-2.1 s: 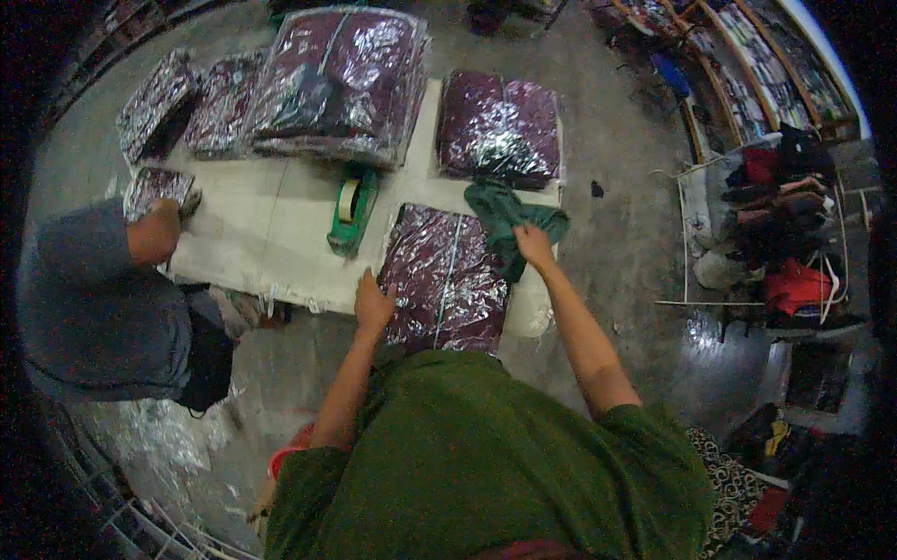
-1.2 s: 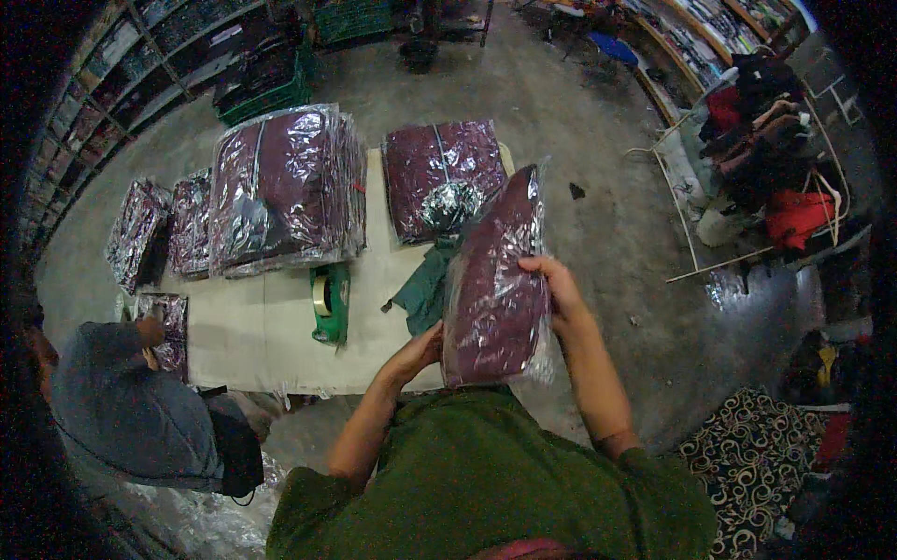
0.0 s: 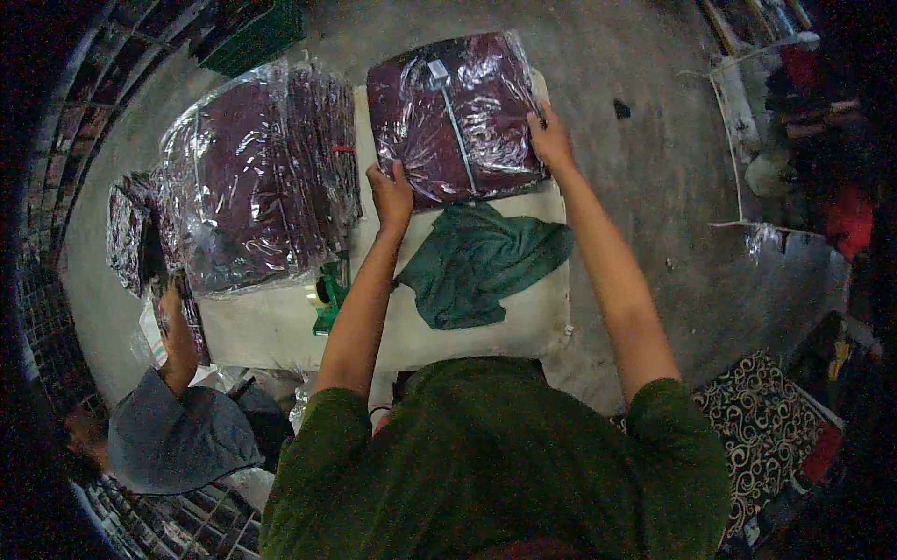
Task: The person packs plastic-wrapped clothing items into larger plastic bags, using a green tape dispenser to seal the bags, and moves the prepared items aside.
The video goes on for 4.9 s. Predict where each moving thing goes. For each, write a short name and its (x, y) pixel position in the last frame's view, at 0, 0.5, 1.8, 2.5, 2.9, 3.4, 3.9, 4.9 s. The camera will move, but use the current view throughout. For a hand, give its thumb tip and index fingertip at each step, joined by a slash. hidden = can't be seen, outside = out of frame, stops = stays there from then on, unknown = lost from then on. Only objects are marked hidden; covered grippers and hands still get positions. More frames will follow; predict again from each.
green cloth: (479, 263) (472, 264) (584, 377) (464, 320) (471, 325) (499, 303) (428, 328) (493, 308)
maroon garment in plastic bag: (227, 185) (227, 185) (445, 315) (450, 297) stops
left hand: (397, 161)/(375, 163) (335, 239)/(300, 220) (430, 369)/(434, 356) (417, 351)/(399, 329) (415, 352)/(381, 332) (415, 350)/(382, 329) unknown
right hand: (531, 112)/(540, 97) (467, 300)/(470, 273) (611, 366)/(611, 333) (478, 326)/(484, 299) (452, 350)/(450, 325) (487, 316)/(492, 290) (421, 365)/(407, 344) (473, 336)/(471, 313)

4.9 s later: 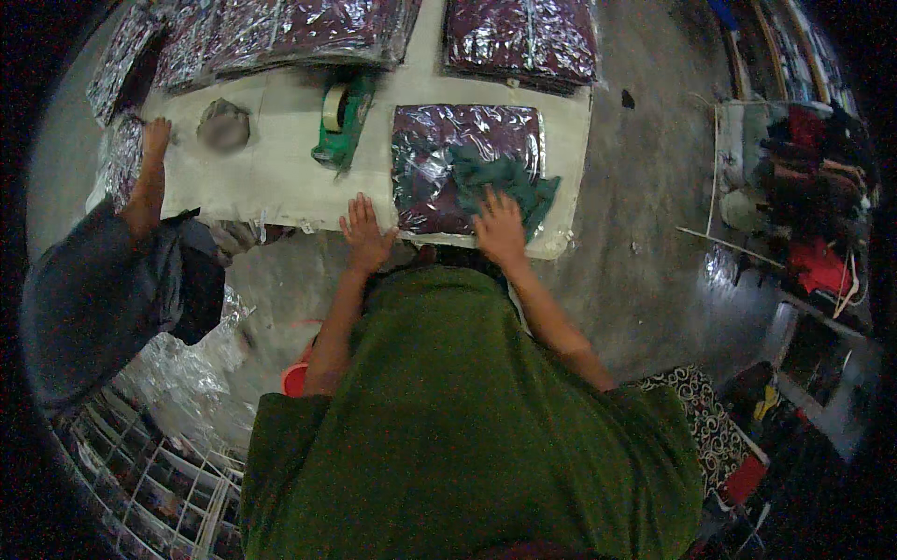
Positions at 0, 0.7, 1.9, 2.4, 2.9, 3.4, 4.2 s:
green cloth: (505, 188) (437, 167) (424, 135) (421, 136) (429, 128) (460, 122) (453, 202)
left hand: (395, 226)/(365, 197) (416, 200)/(395, 175) (413, 201)/(385, 180) (414, 204)/(392, 181) (404, 202)/(382, 176) stops
right hand: (470, 219)/(474, 196) (407, 213)/(409, 187) (407, 173)/(401, 145) (389, 172)/(392, 147) (401, 162)/(402, 138) (446, 150)/(457, 133) (436, 222)/(452, 208)

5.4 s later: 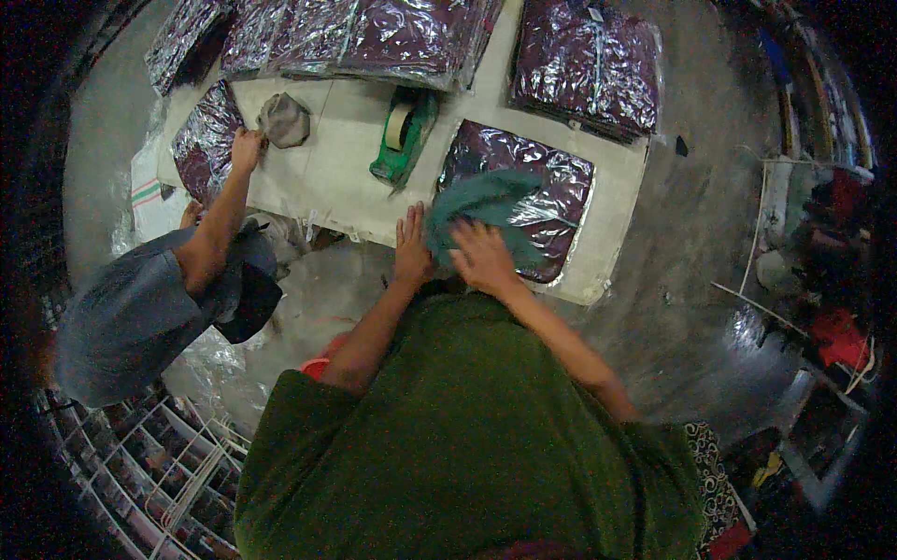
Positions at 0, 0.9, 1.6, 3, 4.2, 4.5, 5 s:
green cloth: (481, 214) (654, 284) (638, 300) (501, 189) (575, 230) (513, 199) (504, 168)
maroon garment in plastic bag: (513, 199) (519, 200) (529, 191) (533, 202) stops
left hand: (440, 239)/(427, 211) (466, 195)/(455, 193) (445, 204)/(447, 189) (441, 234)/(448, 209) (469, 249)/(456, 214) (471, 249)/(452, 211) (473, 248)/(465, 216)
right hand: (468, 250)/(460, 222) (680, 303)/(681, 295) (678, 317)/(670, 293) (482, 241)/(477, 220) (551, 260)/(560, 237) (468, 213)/(484, 180) (487, 195)/(496, 164)

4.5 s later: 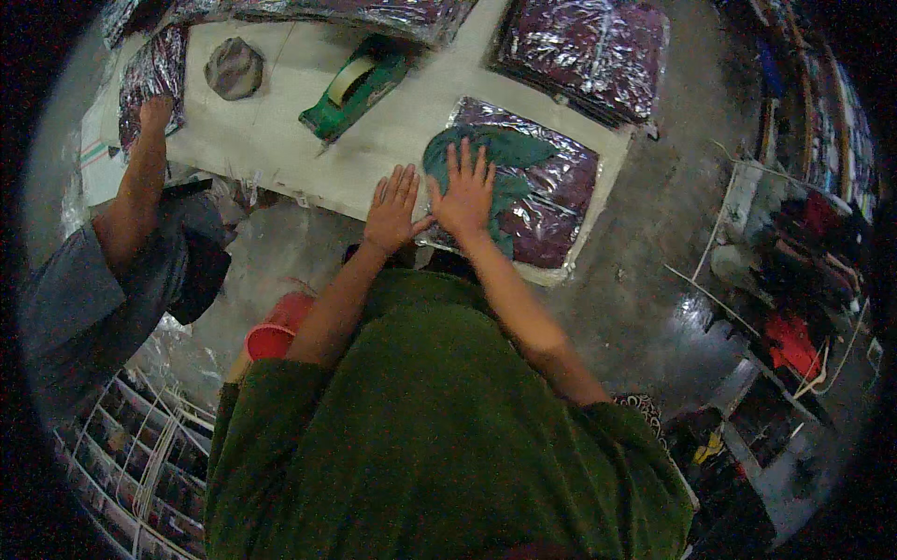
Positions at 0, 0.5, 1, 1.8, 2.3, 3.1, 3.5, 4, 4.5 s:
green cloth: (484, 168) (479, 134) (478, 130) (471, 181) (546, 217) (507, 146) (501, 178) (507, 187) (524, 166)
maroon garment in plastic bag: (517, 185) (517, 185) (517, 185) (517, 185) (529, 201) (523, 197) (534, 206) stops
left hand: (430, 217)/(413, 174) (433, 216)/(427, 181) (434, 214)/(433, 181) (426, 210)/(423, 178) (455, 216)/(440, 170) (452, 222)/(431, 177) (446, 235)/(435, 181) (455, 237)/(441, 181) (449, 229)/(436, 178)
right hand: (431, 178)/(453, 144) (456, 162)/(469, 129) (462, 113)/(474, 91) (459, 238)/(467, 201) (527, 235)/(559, 214) (517, 133)/(525, 134) (461, 197)/(486, 172) (468, 202)/(491, 179) (478, 178)/(510, 164)

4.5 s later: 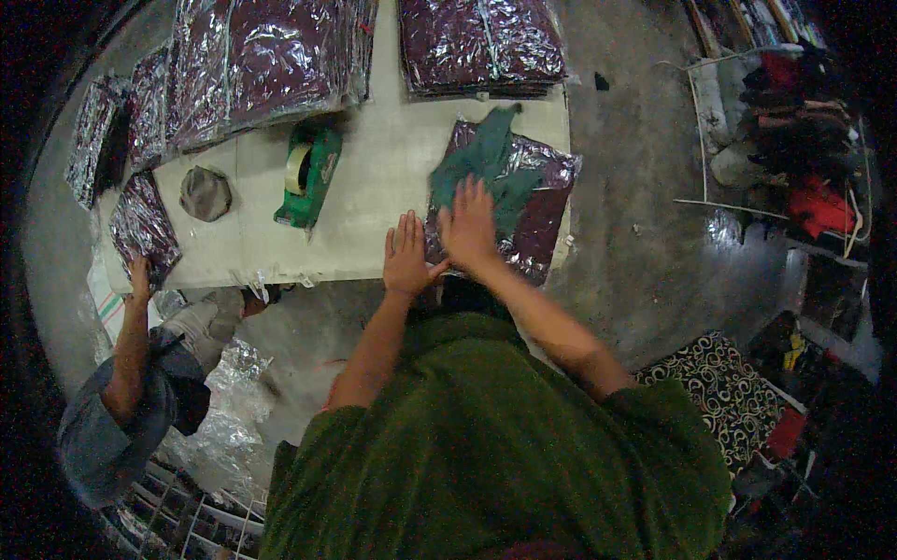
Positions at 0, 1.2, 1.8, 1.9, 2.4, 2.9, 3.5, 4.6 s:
green cloth: (484, 171) (583, 156) (488, 182) (484, 194) stops
maroon garment in plastic bag: (507, 202) (504, 197) (437, 321) (416, 333) (578, 107) outside (490, 20) (485, 20)
left hand: (446, 256)/(414, 216) (440, 229)/(423, 222) (407, 274)/(397, 233) (402, 292)/(384, 234) (328, 83)/(296, 24) (424, 27)/(420, 45) (421, 45)/(392, 55) (450, 193)/(435, 187)
right hand: (448, 200)/(471, 175) (616, 159)/(601, 157) (498, 219)/(514, 179) (481, 259)/(491, 207) (598, 198)/(588, 173) (624, 12)/(599, 15) (538, 46)/(548, 45) (517, 185)/(528, 165)

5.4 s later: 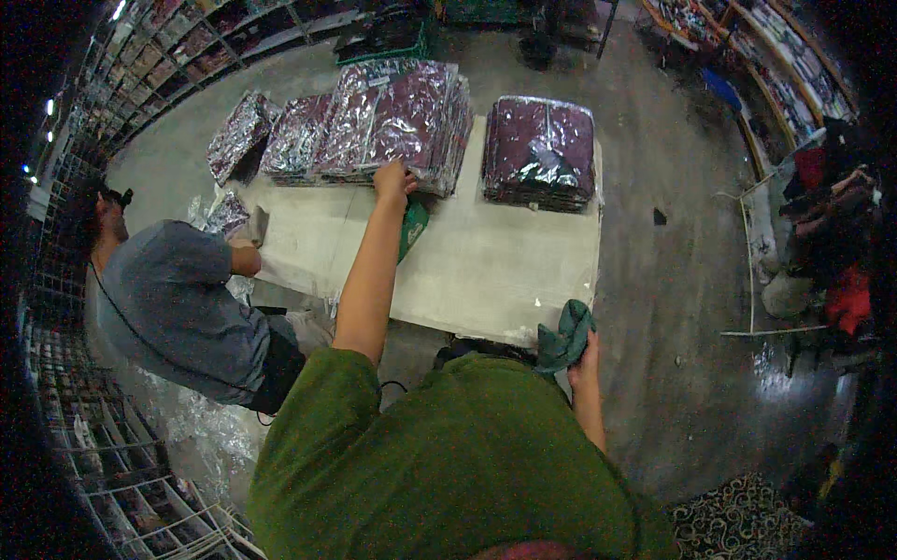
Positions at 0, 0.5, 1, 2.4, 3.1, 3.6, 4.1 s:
green cloth: (565, 337) (575, 333) (580, 333) (438, 302) (543, 296) (525, 303) (495, 288)
maroon garment in plastic bag: (384, 119) (373, 129) (361, 63) (517, 265) stops
left hand: (396, 158)/(403, 164) (375, 166)/(387, 165) (355, 45)/(360, 47) (442, 308)/(426, 288) (444, 311)/(423, 291) (445, 307)/(423, 289) (470, 340)/(457, 317)
right hand: (589, 327)/(584, 319) (598, 315)/(594, 308) (601, 321)/(597, 314) (449, 321)/(450, 293) (521, 311)/(518, 288) (514, 309)/(507, 289) (489, 304)/(485, 284)

